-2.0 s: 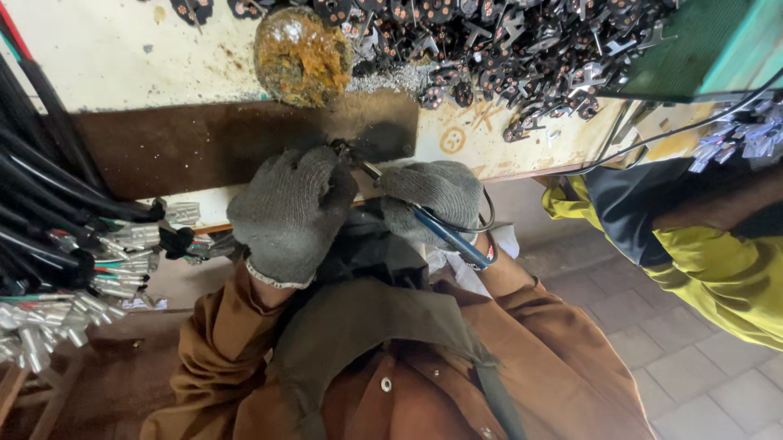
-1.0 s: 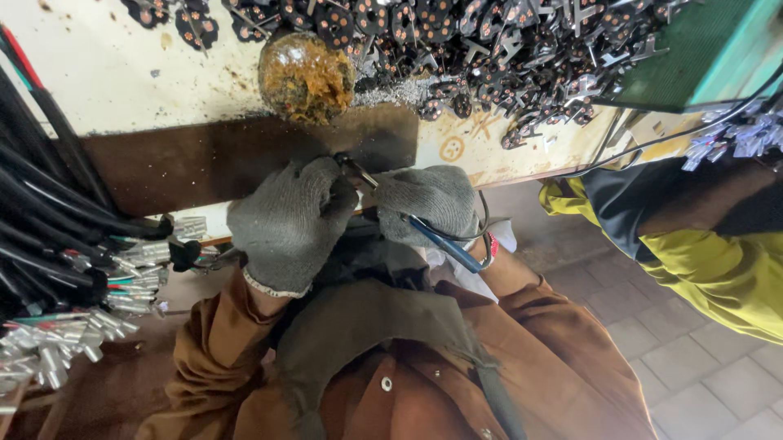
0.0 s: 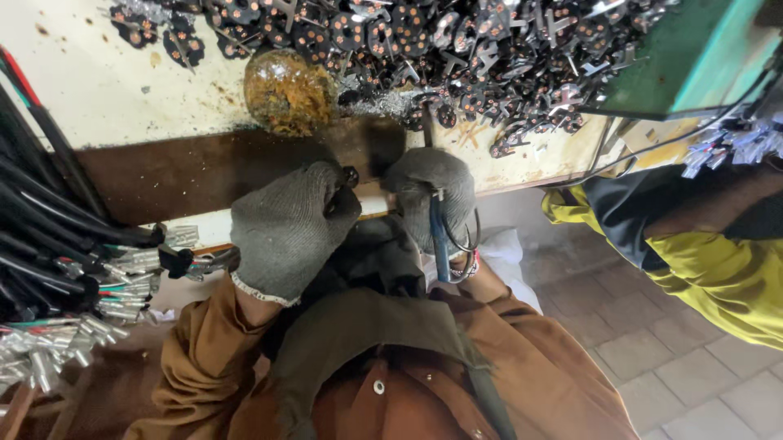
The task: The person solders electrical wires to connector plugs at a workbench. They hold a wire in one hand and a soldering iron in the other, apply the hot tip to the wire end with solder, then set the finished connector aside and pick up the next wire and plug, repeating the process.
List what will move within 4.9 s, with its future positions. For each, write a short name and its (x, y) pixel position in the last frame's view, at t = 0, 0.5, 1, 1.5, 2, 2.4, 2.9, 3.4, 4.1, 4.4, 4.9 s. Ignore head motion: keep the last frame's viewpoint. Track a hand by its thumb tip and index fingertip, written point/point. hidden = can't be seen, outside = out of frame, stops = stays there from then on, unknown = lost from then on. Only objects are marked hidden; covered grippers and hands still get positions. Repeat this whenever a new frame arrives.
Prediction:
blue-handled soldering iron: (436, 205) (407, 186) (387, 233) (416, 217) (421, 220) (423, 213) (433, 209) (419, 203) (427, 213) (439, 198) (395, 208)
round black connector plug: (349, 177) (342, 169) (336, 161) (339, 171) (343, 178) (343, 176) (345, 171) (344, 164) (329, 171) (212, 53) (334, 171)
black cable with red and green wires: hidden hidden (316, 184) (325, 218) (347, 211) (348, 205) (351, 205) (344, 192) (341, 192) (256, 88) (342, 203)
left hand: (345, 193)/(338, 187) (359, 190)/(337, 181) (333, 172)/(317, 168) (349, 225)/(328, 193) (347, 221)/(346, 200) (347, 216)/(344, 200) (345, 213)/(344, 200) (335, 209)/(336, 198) (321, 201)/(322, 190) (257, 111)/(252, 99) (328, 210)/(337, 189)
right hand: (391, 193)/(396, 174) (371, 193)/(378, 160) (360, 225)/(360, 205) (371, 212)/(380, 189) (359, 202)/(365, 192) (352, 210)/(364, 197) (370, 200)/(376, 189) (358, 195)/(397, 164) (369, 206)/(383, 187) (390, 167)/(386, 154) (350, 188)/(373, 166)

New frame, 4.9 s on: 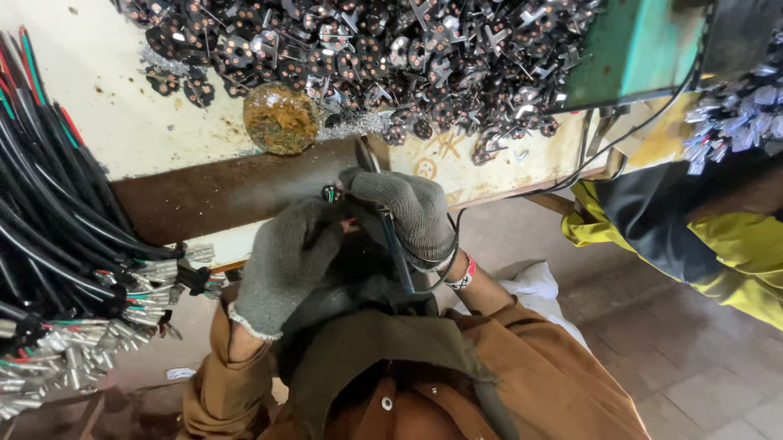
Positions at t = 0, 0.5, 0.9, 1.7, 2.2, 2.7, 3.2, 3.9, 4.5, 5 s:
blue-handled soldering iron: (388, 220) (396, 216) (390, 226) (419, 255) (396, 260) (404, 251) (402, 258) (399, 251) (405, 254) (441, 226)
round black connector plug: (332, 193) (332, 188) (338, 187) (334, 188) (335, 192) (334, 188) (336, 192) (334, 191) (334, 192) (307, 191)
black cable with red and green wires: (343, 224) (331, 205) (348, 224) (331, 195) hidden hidden hidden hidden hidden hidden
left hand: (330, 231)/(337, 211) (325, 211)/(327, 197) (340, 221)/(334, 210) (330, 202)/(327, 197) (336, 218)/(329, 210) (334, 208)/(328, 197) (336, 212)/(328, 210) (331, 213)/(325, 204) (341, 210)/(328, 203) (304, 204)/(300, 199)
right hand: (347, 207)/(361, 182) (359, 206)/(375, 190) (355, 238)/(364, 191) (389, 228)/(387, 220) (377, 263)/(378, 257) (371, 255)/(376, 226) (380, 255)/(386, 250) (372, 240)/(368, 224) (383, 249)/(378, 238) (413, 205)/(413, 216)

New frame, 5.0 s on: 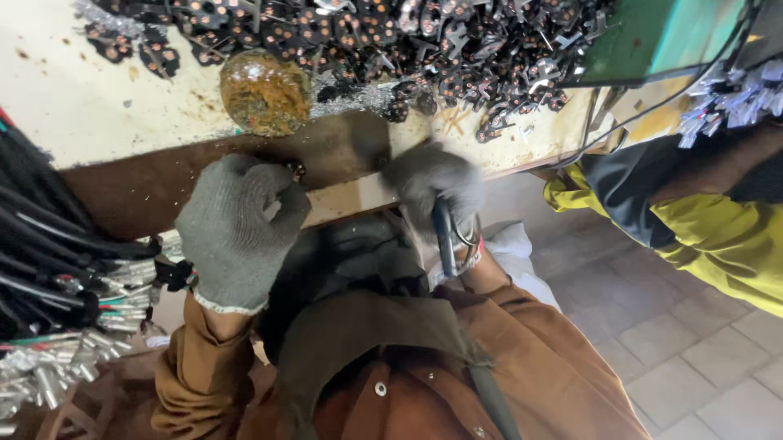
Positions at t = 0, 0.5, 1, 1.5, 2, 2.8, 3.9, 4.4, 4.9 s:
blue-handled soldering iron: (439, 205) (417, 226) (376, 223) (429, 211) (432, 206) (448, 173) (438, 219) (465, 232) (415, 218)
round black connector plug: (294, 170) (295, 168) (297, 168) (319, 168) (341, 174) hidden hidden hidden hidden
round black connector plug: (396, 111) (366, 148) (356, 145) (350, 128) stops
black cable with red and green wires: hidden hidden hidden hidden hidden hidden (197, 195) (322, 222) (313, 207)
left hand: (290, 184)/(286, 179) (292, 183)/(287, 176) (295, 182)/(287, 180) (313, 181)/(307, 183) (337, 194)/(329, 192) (314, 236)/(273, 198) (286, 234)/(267, 200) (317, 233)/(314, 222) (307, 225)/(300, 210)
right hand: (410, 184)/(409, 195) (379, 188)/(383, 190) (354, 193)/(353, 154) (393, 208)/(395, 197) (384, 200)/(380, 180) (390, 157)/(398, 135) (354, 185)/(345, 167) (399, 174)/(394, 162) (339, 211)/(352, 200)

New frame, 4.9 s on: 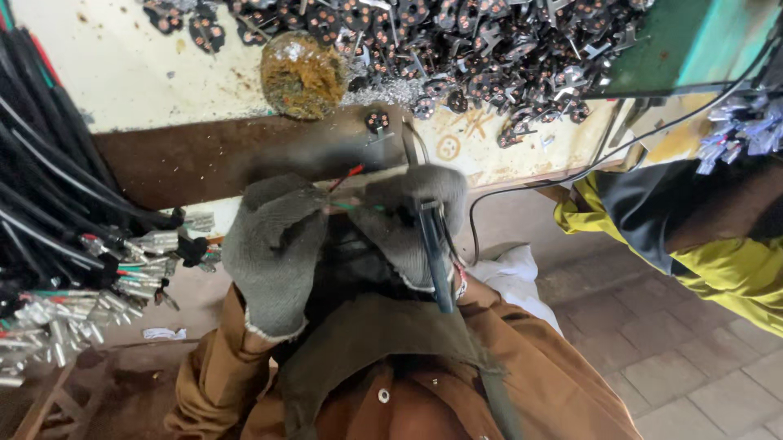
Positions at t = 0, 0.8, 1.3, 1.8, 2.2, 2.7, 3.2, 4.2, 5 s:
blue-handled soldering iron: (429, 218) (436, 227) (443, 208) (442, 204) (444, 191) (421, 192) (426, 232) (402, 242) (407, 234)
round black connector plug: (377, 121) (377, 121) (377, 121) (377, 121) (377, 121) (367, 148) (349, 152) stops
black cable with red and green wires: (332, 198) (355, 208) (354, 218) (363, 215) (280, 138) (316, 169) (340, 165) (345, 167) hidden
left hand: (324, 215)/(319, 199) (338, 227)/(342, 205) (343, 221)/(343, 215) (353, 217)/(349, 212) (283, 136)/(265, 138) (308, 177)/(297, 170) (333, 170)/(330, 166) (341, 176)/(340, 163) (344, 167)/(342, 159)
right hand: (356, 205)/(370, 195) (365, 216)/(370, 205) (378, 197)/(396, 184) (371, 209)/(396, 191) (386, 160)/(393, 132) (386, 170)/(398, 155) (391, 220)/(401, 198) (385, 241)/(387, 235) (374, 228)/(381, 203)

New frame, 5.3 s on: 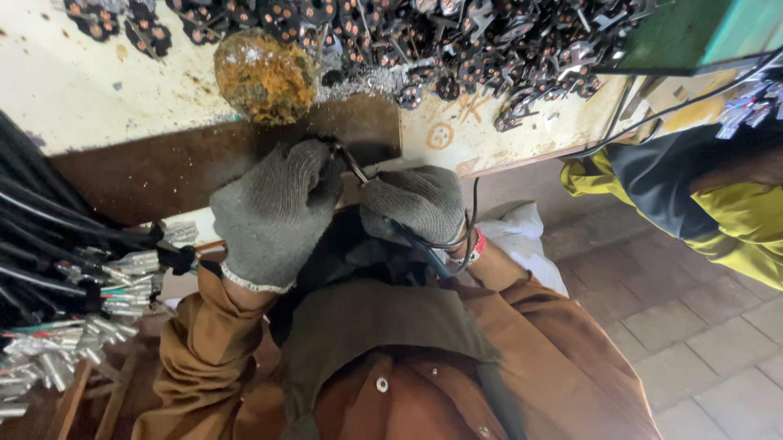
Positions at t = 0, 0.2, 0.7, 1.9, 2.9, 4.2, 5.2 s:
blue-handled soldering iron: (394, 222) (395, 225) (397, 223) (437, 220) (392, 184) (425, 186) (421, 184)
round black connector plug: (330, 145) (330, 146) (331, 145) (323, 159) hidden (322, 158) (311, 139)
left hand: (330, 165)/(328, 152) (327, 166)/(325, 156) (327, 160)/(323, 152) (314, 172)/(314, 162) (344, 168)/(322, 168) (319, 171)/(309, 153) (311, 186)/(311, 170)
right hand: (370, 208)/(373, 193) (376, 209)/(370, 194) (371, 211)/(371, 197) (393, 203)/(402, 191) (365, 177)/(377, 153) (377, 167)/(376, 132) (349, 182)/(357, 167)

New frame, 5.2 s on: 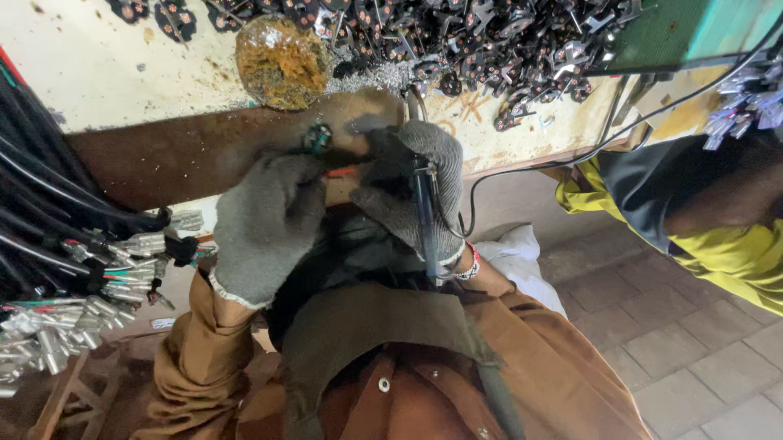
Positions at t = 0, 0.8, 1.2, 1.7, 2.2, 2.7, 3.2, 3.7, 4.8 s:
blue-handled soldering iron: (423, 183) (430, 192) (446, 181) (405, 206) (405, 191) (402, 192) (426, 218) (404, 228) (408, 220)
round black connector plug: (318, 138) (336, 146) (216, 30) (328, 158) (342, 145) (346, 142) (341, 146) stops
black cable with red and green wires: (328, 174) (347, 175) (249, 65) (337, 192) (339, 162) (344, 154) (336, 157) hidden hidden
left hand: (316, 184)/(317, 168) (336, 183)/(330, 177) (255, 90)/(247, 82) (325, 199)/(325, 188) (328, 169)/(326, 157) (336, 167)/(331, 156) (332, 157)/(328, 152) (347, 181)/(338, 165) (338, 169)/(335, 161)
right hand: (354, 181)/(362, 165) (374, 182)/(377, 166) (391, 164)/(403, 139) (368, 186)/(385, 175) (361, 181)/(385, 158) (363, 190)/(382, 155) (388, 200)/(392, 178) (379, 226)/(389, 220) (377, 217)/(379, 198)

